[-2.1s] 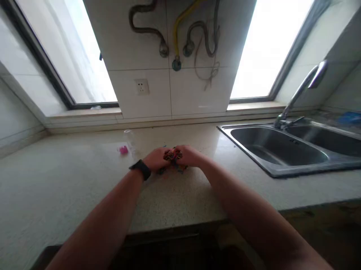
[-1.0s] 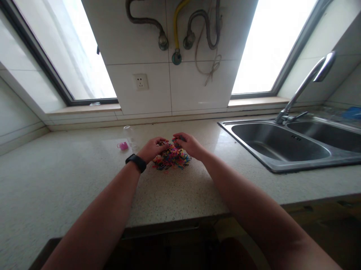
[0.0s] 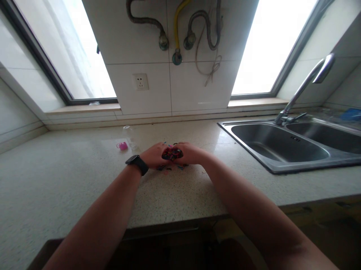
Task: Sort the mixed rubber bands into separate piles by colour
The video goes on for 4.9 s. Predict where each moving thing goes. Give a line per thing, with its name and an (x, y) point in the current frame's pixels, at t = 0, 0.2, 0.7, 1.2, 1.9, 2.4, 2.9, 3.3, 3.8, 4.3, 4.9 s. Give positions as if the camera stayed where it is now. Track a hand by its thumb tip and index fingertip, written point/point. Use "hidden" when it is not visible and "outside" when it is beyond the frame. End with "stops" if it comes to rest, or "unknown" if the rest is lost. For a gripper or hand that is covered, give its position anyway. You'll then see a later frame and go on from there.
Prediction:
left hand: (173, 163)/(172, 153) (171, 158)/(171, 154) (169, 149)/(169, 144) (168, 144)/(167, 142) (166, 172)/(171, 153) (171, 152)/(170, 148) (174, 147)/(173, 142) (168, 144)/(171, 142) (169, 165)/(173, 147) (172, 157)/(173, 153) (168, 153)/(173, 147)
right hand: (174, 163)/(171, 153) (176, 157)/(174, 153) (177, 145)/(176, 142) (177, 141)/(175, 140) (174, 168)/(168, 151) (172, 152)/(172, 148) (173, 142)/(169, 141) (178, 143)/(171, 140) (180, 162)/(173, 148) (175, 157)/(174, 154) (185, 155)/(178, 148)

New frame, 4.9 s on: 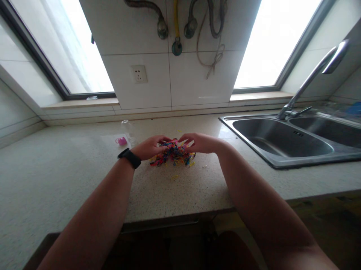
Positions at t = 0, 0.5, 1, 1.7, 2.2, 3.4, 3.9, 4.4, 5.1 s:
left hand: (168, 148)/(173, 142) (165, 165)/(167, 143) (168, 146)/(171, 141) (166, 145)/(169, 140) (173, 180)/(175, 167) (167, 141)/(170, 138) (157, 128)/(170, 137) (172, 138)/(181, 141) (158, 177)/(166, 142)
right hand: (185, 150)/(178, 143) (187, 160)/(178, 151) (178, 140)/(176, 142) (182, 143)/(182, 144) (206, 169)/(205, 168) (174, 133)/(172, 132) (179, 128)/(174, 130) (180, 131)/(170, 133) (187, 166)/(176, 138)

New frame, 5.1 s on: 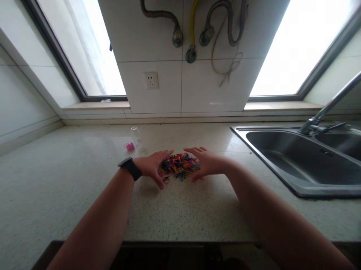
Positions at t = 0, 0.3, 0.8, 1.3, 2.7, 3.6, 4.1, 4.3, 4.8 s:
pile of multicoloured rubber bands: (179, 165) (182, 165) (182, 160) (180, 162) (182, 154) (181, 156) (182, 160) (183, 160) (182, 157)
left hand: (163, 190)/(173, 151) (171, 187)/(176, 153) (181, 186)/(183, 149) (169, 188)/(169, 152) (181, 162)/(183, 158) (179, 162)/(178, 154) (173, 180)/(176, 146) (175, 181)/(176, 150) (182, 170)/(184, 153)
right hand: (194, 182)/(184, 149) (194, 182)/(186, 152) (182, 178)/(181, 148) (193, 186)/(187, 151) (188, 164)/(185, 159) (185, 159)/(183, 150) (192, 178)/(188, 148) (189, 178)/(187, 149) (185, 170)/(181, 155)

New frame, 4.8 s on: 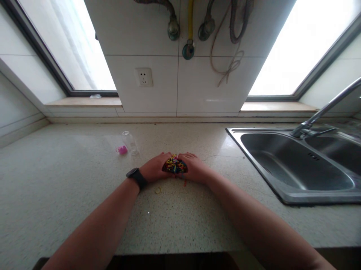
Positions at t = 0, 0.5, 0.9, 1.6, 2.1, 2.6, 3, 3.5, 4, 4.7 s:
left hand: (175, 177)/(178, 159) (172, 167)/(175, 160) (176, 168)/(177, 157) (172, 182)/(173, 163) (174, 168)/(177, 156) (170, 170)/(176, 155) (167, 185)/(176, 164) (163, 187)/(173, 166) (172, 168)/(175, 157) (169, 163)/(174, 149)
right hand: (179, 176)/(175, 160) (181, 168)/(177, 158) (179, 163)/(178, 157) (182, 178)/(182, 167) (180, 168)/(178, 158) (182, 165)/(179, 156) (184, 176)/(178, 161) (185, 185)/(180, 163) (178, 169)/(177, 157) (186, 162)/(179, 149)

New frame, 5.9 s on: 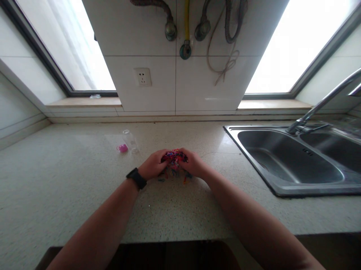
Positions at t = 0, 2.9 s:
small clear plastic jar: (130, 141) (130, 133)
left hand: (172, 160)/(176, 155) (141, 141)/(124, 136)
right hand: (177, 162)/(175, 155) (188, 168)/(191, 154)

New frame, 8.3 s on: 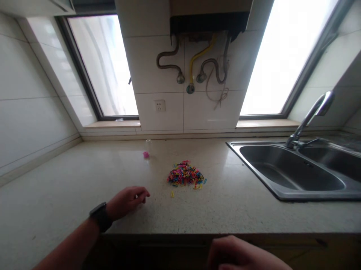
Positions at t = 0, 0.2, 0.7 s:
left hand: (147, 195)/(149, 199) (154, 189)/(156, 192) (155, 191)/(157, 193)
right hand: (220, 262)/(213, 258) (212, 208)/(207, 207) (192, 181)/(196, 167)

